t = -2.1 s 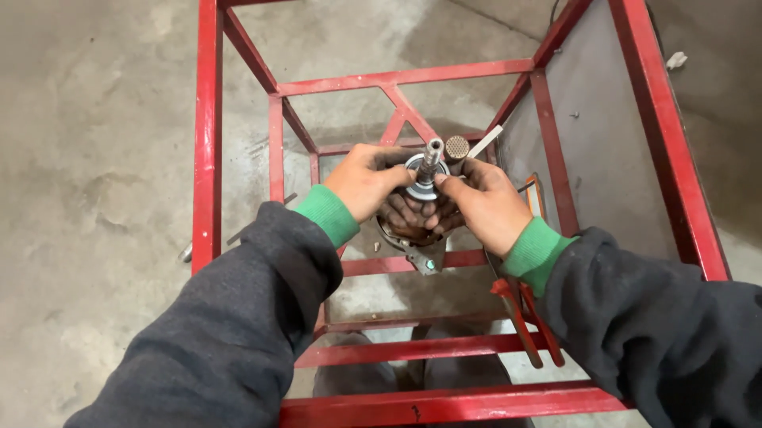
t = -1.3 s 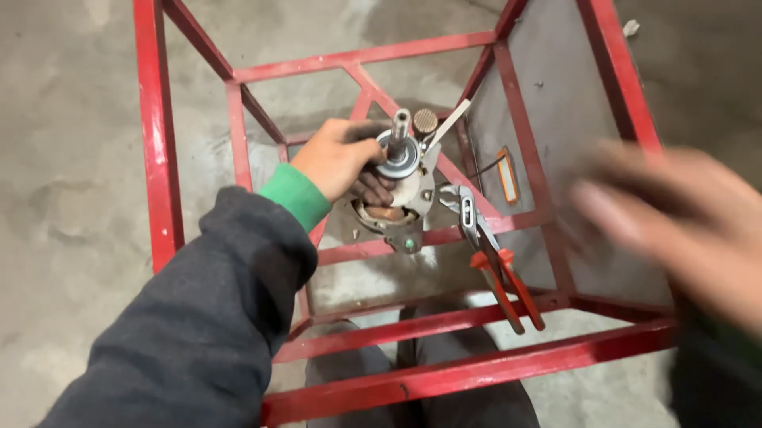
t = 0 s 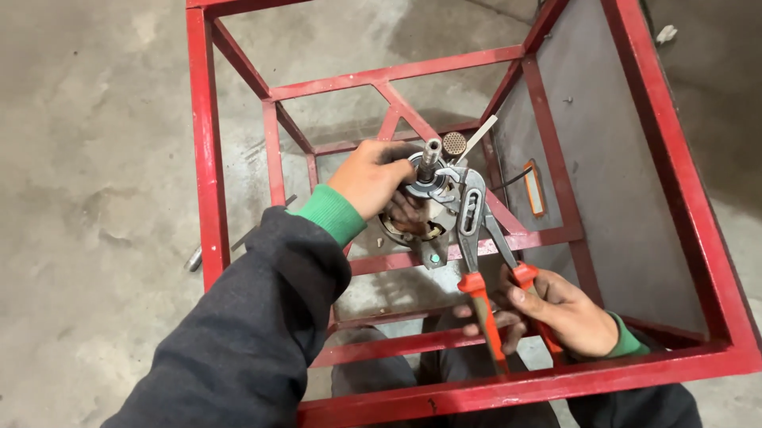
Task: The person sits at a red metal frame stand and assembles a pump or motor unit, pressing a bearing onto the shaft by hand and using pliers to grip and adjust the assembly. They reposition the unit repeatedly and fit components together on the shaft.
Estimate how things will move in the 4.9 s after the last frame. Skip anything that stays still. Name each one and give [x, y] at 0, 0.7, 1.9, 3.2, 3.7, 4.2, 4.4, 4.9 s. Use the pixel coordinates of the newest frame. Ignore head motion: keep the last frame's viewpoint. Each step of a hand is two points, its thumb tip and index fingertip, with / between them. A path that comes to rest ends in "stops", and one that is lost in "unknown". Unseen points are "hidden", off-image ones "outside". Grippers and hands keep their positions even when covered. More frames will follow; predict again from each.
red-handled slip-joint pliers: [487, 252] [475, 241] [482, 237] [473, 234] [473, 237] [470, 235] [472, 233] [468, 253]
steel motor shaft with ball bearing: [426, 171] [433, 173] [435, 172] [430, 175] [430, 179] [429, 176] [431, 174] [421, 188]
left hand: [411, 170]/[427, 173] [415, 173]/[437, 169] [411, 163]/[435, 173] [415, 148]/[442, 184] [418, 154]/[440, 181] [419, 148]/[441, 187] [336, 151]/[347, 148] [313, 425]/outside
right hand: [515, 293]/[502, 297] [508, 278]/[477, 281] [521, 279]/[476, 303] [486, 286]/[473, 306] [485, 283]/[478, 309] [483, 282]/[476, 307] [482, 283]/[473, 298] [486, 304]/[491, 324]

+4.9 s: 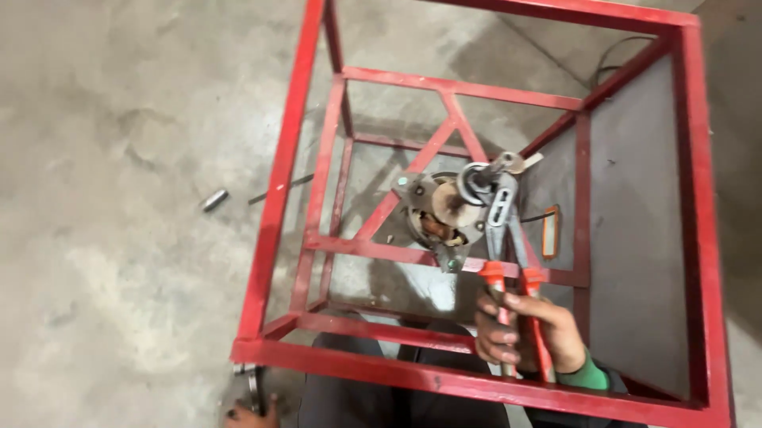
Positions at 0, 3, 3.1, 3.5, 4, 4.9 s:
red-handled slip-joint pliers: [507, 250] hidden [514, 250] [515, 224] [511, 221] [507, 219]
metal ratchet wrench with socket: [251, 383] hidden hidden [266, 327] stops
steel motor shaft with ball bearing: [480, 182] [472, 178] [481, 178] [490, 159] [486, 156] [483, 158]
left hand: [268, 385]/[226, 393] [468, 193]/[470, 173] [456, 196]/[472, 161] [466, 179]/[489, 153] [461, 174]/[484, 149] [465, 187]/[483, 155]

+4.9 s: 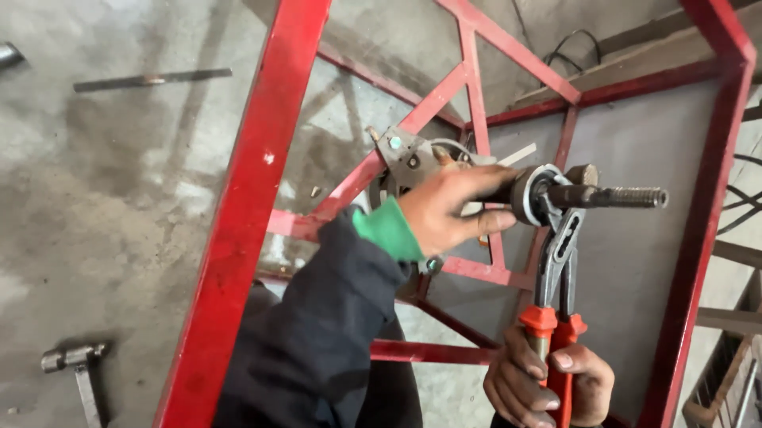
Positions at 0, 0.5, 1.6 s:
left hand: [512, 228]/[535, 184] [526, 230]/[530, 161] [528, 228]/[526, 168]

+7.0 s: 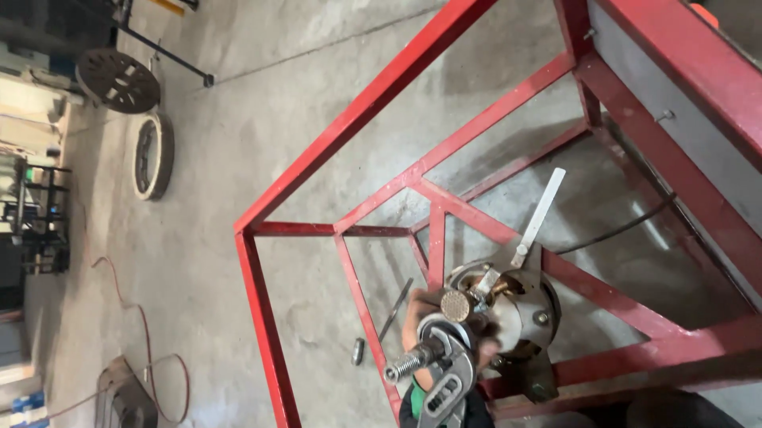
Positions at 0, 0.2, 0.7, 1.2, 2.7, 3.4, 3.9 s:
red-handled slip-joint pliers: [443, 402] outside outside outside outside outside outside
metal ratchet wrench with socket: hidden hidden [474, 384] [515, 411] [511, 426] [486, 410] [425, 263]
steel motor shaft with ball bearing: [436, 348] [440, 345] [509, 196] [427, 289] [437, 281] [420, 271] [418, 279]
left hand: [315, 420]/[278, 405] [415, 377]/[378, 365] [459, 381]/[425, 382] outside outside outside [401, 341]/[383, 304]
right hand: [488, 240]/[493, 235] [541, 234]/[546, 229] [445, 370]/[456, 364] outside outside outside outside

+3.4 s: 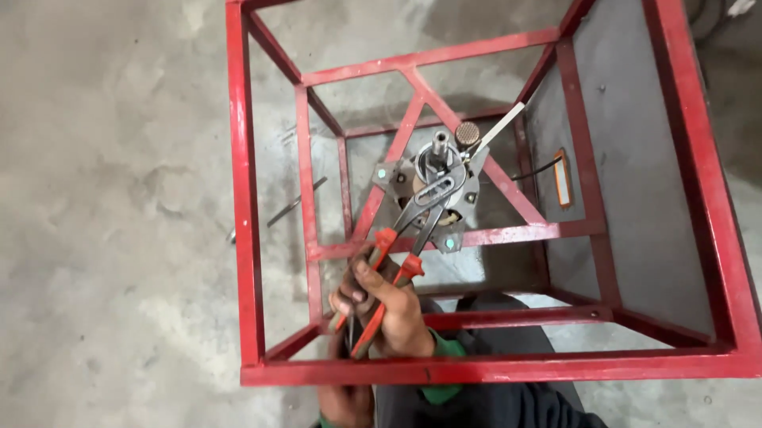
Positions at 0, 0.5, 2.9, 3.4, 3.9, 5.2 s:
red-handled slip-joint pliers: [407, 235] [418, 228] outside [607, 403] [651, 384] hidden
metal ratchet wrench with socket: [351, 336] [374, 196] outside hidden hidden hidden
steel motor shaft with ball bearing: [438, 159] [440, 161] [441, 184] [441, 184] [452, 185] [457, 203]
left hand: [359, 352]/[342, 322] [371, 220]/[361, 193] unknown
right hand: [363, 266]/[360, 259] [366, 264]/[359, 273] [548, 416]/[536, 380] [599, 398]/[598, 373] unknown

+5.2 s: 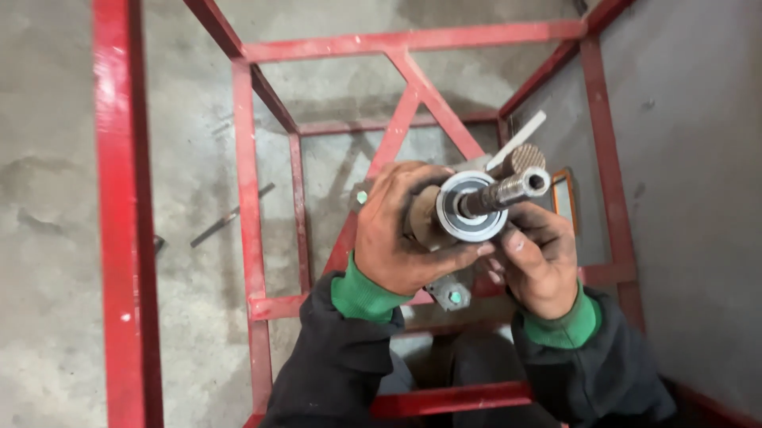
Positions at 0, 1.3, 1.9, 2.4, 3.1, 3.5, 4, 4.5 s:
steel motor shaft with ball bearing: [475, 204] [497, 194] [504, 189] [502, 188] [488, 192] [473, 196] [479, 177] [488, 171]
left hand: [483, 248]/[448, 173] [497, 248]/[447, 157] [460, 242]/[440, 146] [438, 223]/[414, 135] [479, 203]/[492, 148] [467, 192]/[498, 159] [471, 175]/[487, 144] [476, 170]/[496, 132]
right hand: [516, 235]/[488, 220] [546, 219]/[518, 220] [581, 235]/[515, 192] [592, 240]/[526, 198] [546, 226]/[482, 204] [504, 203]/[472, 213] [514, 183]/[483, 195] [521, 175]/[488, 191]

